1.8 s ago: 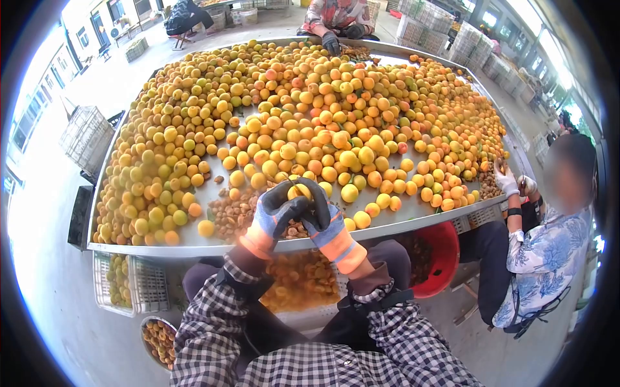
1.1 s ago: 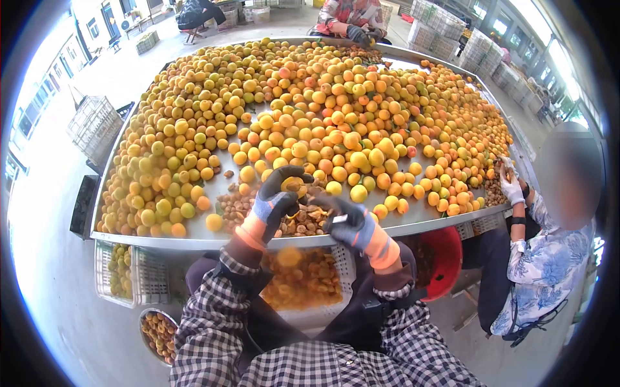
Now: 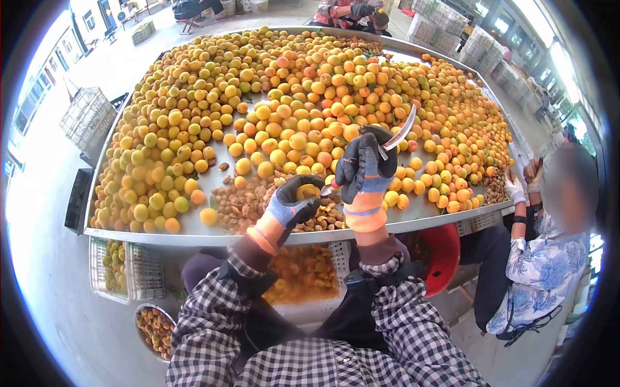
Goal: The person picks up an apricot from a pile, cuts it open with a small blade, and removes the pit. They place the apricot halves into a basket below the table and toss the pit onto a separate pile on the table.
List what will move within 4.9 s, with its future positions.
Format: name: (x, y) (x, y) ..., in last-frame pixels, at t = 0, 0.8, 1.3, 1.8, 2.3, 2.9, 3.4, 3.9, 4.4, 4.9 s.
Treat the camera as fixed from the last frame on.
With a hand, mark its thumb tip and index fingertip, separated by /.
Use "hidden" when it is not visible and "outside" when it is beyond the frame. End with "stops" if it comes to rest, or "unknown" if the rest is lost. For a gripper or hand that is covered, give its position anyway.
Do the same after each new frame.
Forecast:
curved pitting knife: (392, 142) (378, 148) (365, 167) (382, 154) (414, 182) (395, 166) (367, 168) (315, 188) (315, 195) (311, 185)
yellow apricot: (308, 193) (317, 201) (322, 200) hidden hidden hidden hidden hidden hidden hidden
orange-yellow apricot: hidden hidden hidden hidden hidden hidden (330, 172) (298, 184) (298, 190) (301, 182)
left hand: (320, 200)/(320, 182) (330, 208)/(327, 191) (327, 209)/(327, 190) (308, 179)/(309, 188) (331, 246)/(337, 242) (332, 231)/(338, 225) (322, 188)/(326, 176) (307, 199)/(304, 167) (308, 206)/(306, 177) (304, 189)/(309, 172)
right hand: (365, 138)/(363, 130) (368, 147)/(356, 139) (359, 158)/(352, 156) (374, 145)/(365, 140) (404, 179)/(409, 177) (385, 178)/(396, 166) (337, 183)/(349, 163) (321, 205)/(320, 189) (317, 214)/(314, 199) (309, 210)/(310, 187)

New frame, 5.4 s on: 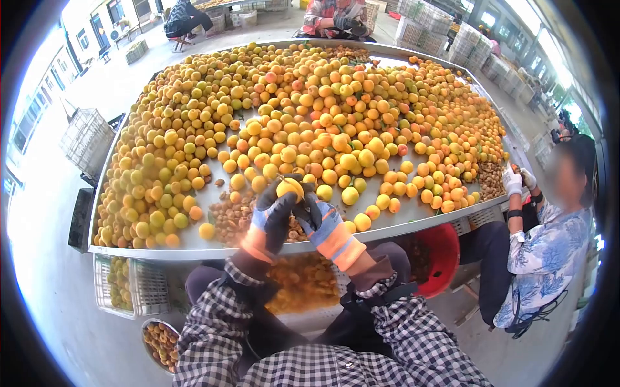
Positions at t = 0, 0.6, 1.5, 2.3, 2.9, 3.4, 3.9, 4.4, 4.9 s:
curved pitting knife: (301, 196) (301, 197) hidden (308, 194) (330, 185) (365, 173) (370, 170) (368, 161) (359, 179)
orange-yellow apricot: (290, 190) (290, 187) (298, 184) (301, 191) (293, 191) (297, 202) (304, 209) (316, 200) (317, 214)
left hand: (293, 196)/(300, 179) (290, 188)/(301, 182) (284, 175)/(301, 182) (306, 194)/(308, 192) (297, 198)/(301, 184) (300, 205)/(303, 189) (315, 218)/(314, 198) (320, 216)/(316, 198) (319, 221)/(322, 203)
right hand: (297, 218)/(299, 197) (294, 214)/(300, 196) (306, 206)/(317, 181) (301, 211)/(304, 185) (313, 200)/(313, 181) (344, 181)/(336, 172) (344, 165)/(338, 154) (356, 158)/(346, 152) (352, 169)/(346, 182)

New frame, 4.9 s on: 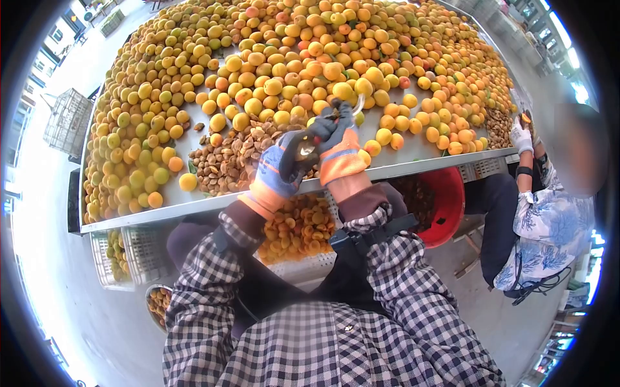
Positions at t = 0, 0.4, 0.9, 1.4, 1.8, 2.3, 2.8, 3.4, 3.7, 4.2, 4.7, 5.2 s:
curved pitting knife: (356, 109) (387, 85) (419, 109) (404, 127) (353, 145) (334, 138) (321, 122) (296, 132) (294, 138) (296, 139) (296, 137) (298, 134)
orange-yellow apricot: (363, 158) (363, 158) (363, 158) (363, 158) (352, 158) (292, 142) (271, 130) (264, 128) (263, 134) (265, 137) (269, 132) (271, 123)
left hand: (309, 159)/(311, 136) (292, 143)/(288, 130) (292, 145)/(290, 138) (315, 187)/(322, 178) (316, 178)/(322, 170) (300, 148)/(301, 129) (279, 137)/(285, 116) (282, 143)/(278, 110) (283, 149)/(282, 118) (285, 149)/(285, 116) (287, 148)/(283, 117) (285, 136)/(283, 114)
right hand: (348, 97)/(340, 112) (372, 78)/(360, 72) (402, 116)/(410, 109) (389, 143)/(402, 129) (353, 158)/(361, 147) (306, 156)/(311, 125) (297, 141)/(297, 118) (302, 157)/(301, 136) (302, 164)/(299, 143) (297, 163)/(293, 146) (291, 162)/(290, 146) (291, 157)/(289, 143)

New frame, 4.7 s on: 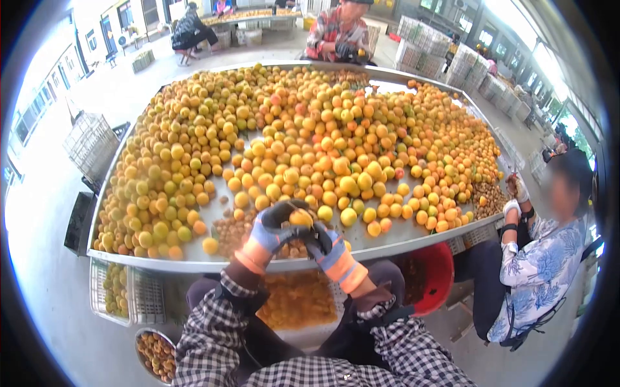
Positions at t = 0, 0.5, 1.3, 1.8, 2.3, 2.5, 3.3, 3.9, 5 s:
curved pitting knife: (311, 222) (314, 220) (310, 215) (324, 209) (338, 204) (321, 248) (374, 188) (376, 190) (344, 229)
orange-yellow apricot: (300, 219) (302, 212) (304, 212) (307, 215) (306, 218) (294, 215) (312, 230) (324, 229) hidden
left hand: (306, 230)/(304, 206) (305, 221)/(303, 203) (298, 205)/(320, 214) (317, 221)/(312, 205) (306, 218)/(310, 198) (296, 214)/(298, 191) (322, 238)/(323, 224) (324, 240)/(326, 223) (323, 268)/(330, 259)
right hand: (306, 241)/(306, 229) (306, 237)/(306, 226) (302, 236)/(306, 222) (310, 236)/(312, 219) (325, 222)/(328, 202) (322, 254)/(313, 231) (350, 188)/(343, 182) (363, 183)/(354, 190) (346, 244)/(352, 232)

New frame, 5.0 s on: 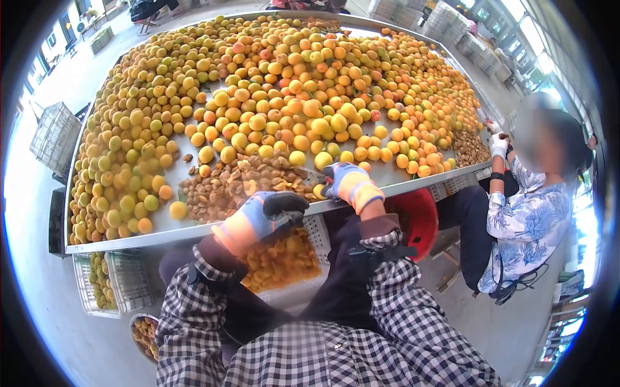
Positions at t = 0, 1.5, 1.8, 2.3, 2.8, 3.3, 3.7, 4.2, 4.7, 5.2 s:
curved pitting knife: (320, 175) (276, 168) (275, 165) (272, 167) (272, 164) (276, 159) (279, 155) (284, 182) (365, 127) (363, 130)
yellow apricot: (320, 192) (262, 162) (263, 159) (264, 157) (264, 154) (270, 153) (275, 152) (251, 160) (284, 169) (293, 173)
left hand: (300, 219)/(307, 209) (274, 173)/(265, 154) (276, 172)/(267, 151) (264, 163)/(266, 150) (265, 157)/(268, 146) (276, 159)/(274, 144) (273, 162)/(269, 142) (257, 155)/(255, 132) (289, 182)/(291, 160) (296, 182)/(298, 161)
right hand: (323, 192)/(329, 178) (276, 189)/(273, 168) (274, 188)/(273, 167) (269, 187)/(272, 166) (269, 183)/(271, 162) (276, 181)/(281, 147) (274, 177)/(278, 146) (285, 189)/(275, 163) (341, 123)/(334, 113) (351, 125)/(337, 123)

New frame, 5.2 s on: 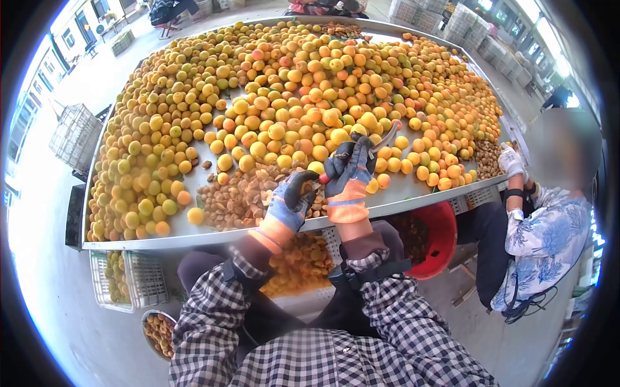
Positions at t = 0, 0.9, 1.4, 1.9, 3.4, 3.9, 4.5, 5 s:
curved pitting knife: (381, 144) (310, 158) (306, 160) (388, 149) (296, 171) (294, 178) (295, 169) (298, 170)
yellow apricot: (307, 188) (280, 181) (288, 189) hidden hidden hidden hidden hidden
blushed orange apricot: (383, 181) (383, 181) (383, 181) (383, 181) (283, 165) (281, 171) (275, 161) (276, 166)
left hand: (312, 195)/(314, 175) (286, 177)/(286, 152) (294, 189)/(294, 165) (325, 236)/(332, 229) (273, 167)/(289, 154) (289, 183)/(287, 162) (277, 169)/(284, 152) (270, 167)/(281, 150)
right hand: (368, 138)/(354, 136) (298, 160)/(301, 150) (298, 172)/(303, 166) (381, 162)/(390, 156) (296, 194)/(298, 176) (290, 200)/(293, 179) (291, 196)/(293, 177) (293, 192)/(297, 180)

